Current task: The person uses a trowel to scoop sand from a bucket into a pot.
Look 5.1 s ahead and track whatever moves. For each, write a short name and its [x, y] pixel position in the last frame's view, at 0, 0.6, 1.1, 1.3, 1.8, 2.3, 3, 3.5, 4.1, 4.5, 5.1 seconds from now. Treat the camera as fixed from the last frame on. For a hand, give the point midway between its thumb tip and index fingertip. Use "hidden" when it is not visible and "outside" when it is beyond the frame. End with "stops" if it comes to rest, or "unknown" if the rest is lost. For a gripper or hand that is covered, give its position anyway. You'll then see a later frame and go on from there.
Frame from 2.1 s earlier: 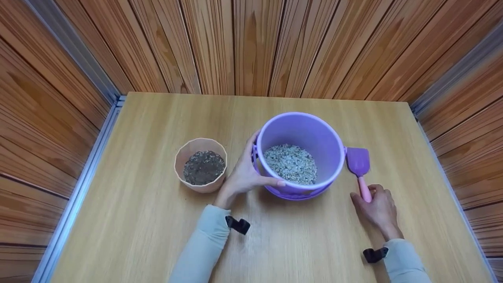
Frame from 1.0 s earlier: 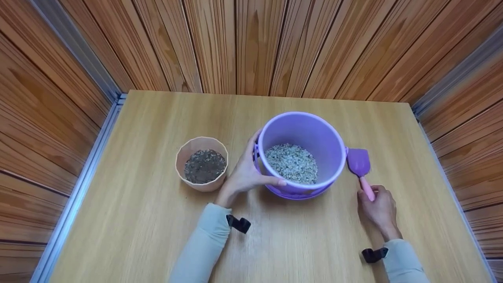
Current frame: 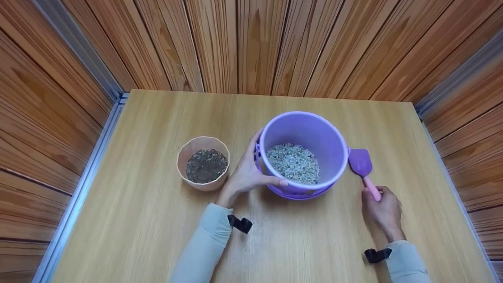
purple trowel with pink handle: [365, 176] [367, 176] [368, 177] [370, 175] [376, 166] [390, 155] [389, 151] [370, 148] [346, 151] [335, 157] [325, 158]
right hand: [374, 189] [376, 185] [378, 185] [381, 185] [389, 178] [405, 169] [407, 165] [392, 162] [365, 159] [347, 162] [333, 158]

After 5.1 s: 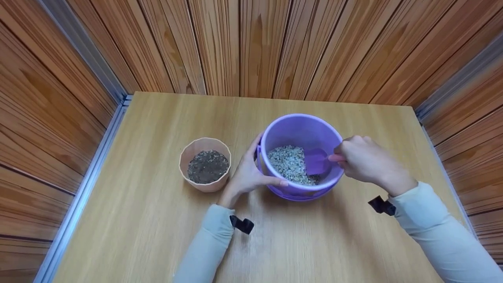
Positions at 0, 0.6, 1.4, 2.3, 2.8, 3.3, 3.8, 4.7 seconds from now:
purple trowel with pink handle: [325, 160] [316, 160] [314, 161] [309, 163] [304, 161] [305, 157] [308, 156] [317, 153]
right hand: [333, 160] [328, 162] [329, 160] [322, 163] [318, 163] [320, 159] [326, 159] [335, 158]

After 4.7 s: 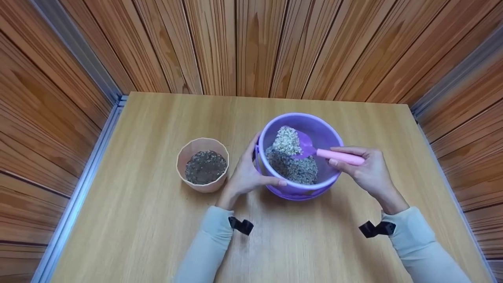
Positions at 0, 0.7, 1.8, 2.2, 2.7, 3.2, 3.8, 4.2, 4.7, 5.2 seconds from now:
purple trowel with pink handle: [315, 152] [321, 149] [332, 144] [334, 143] [335, 144] [335, 144] [336, 144] [335, 143] [329, 144] [326, 145]
left hand: [276, 156] [276, 156] [275, 156] [275, 156] [275, 156] [274, 156] [254, 148] [227, 146] [200, 155] [198, 164]
right hand: [333, 156] [339, 155] [352, 151] [356, 150] [356, 150] [356, 150] [357, 150] [356, 149] [350, 150] [347, 152]

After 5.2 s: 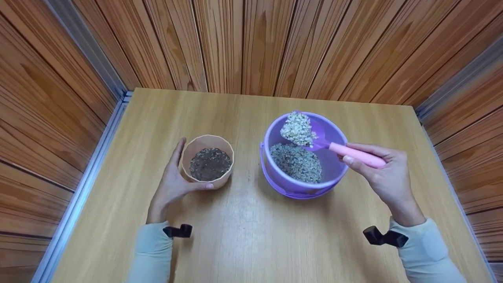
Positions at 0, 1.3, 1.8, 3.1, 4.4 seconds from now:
purple trowel with pink handle: [329, 145] [292, 146] [265, 149] [235, 156] [232, 161]
right hand: [350, 153] [312, 153] [283, 155] [251, 160] [246, 163]

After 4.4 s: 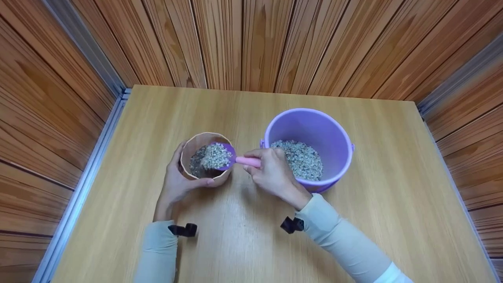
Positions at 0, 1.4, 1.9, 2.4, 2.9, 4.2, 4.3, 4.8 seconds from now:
purple trowel with pink handle: [232, 159] [225, 155] [221, 154] [221, 157] [220, 157] [225, 160] stops
right hand: [246, 161] [237, 159] [235, 156] [232, 158] [231, 159] [236, 164] [236, 165] [240, 162]

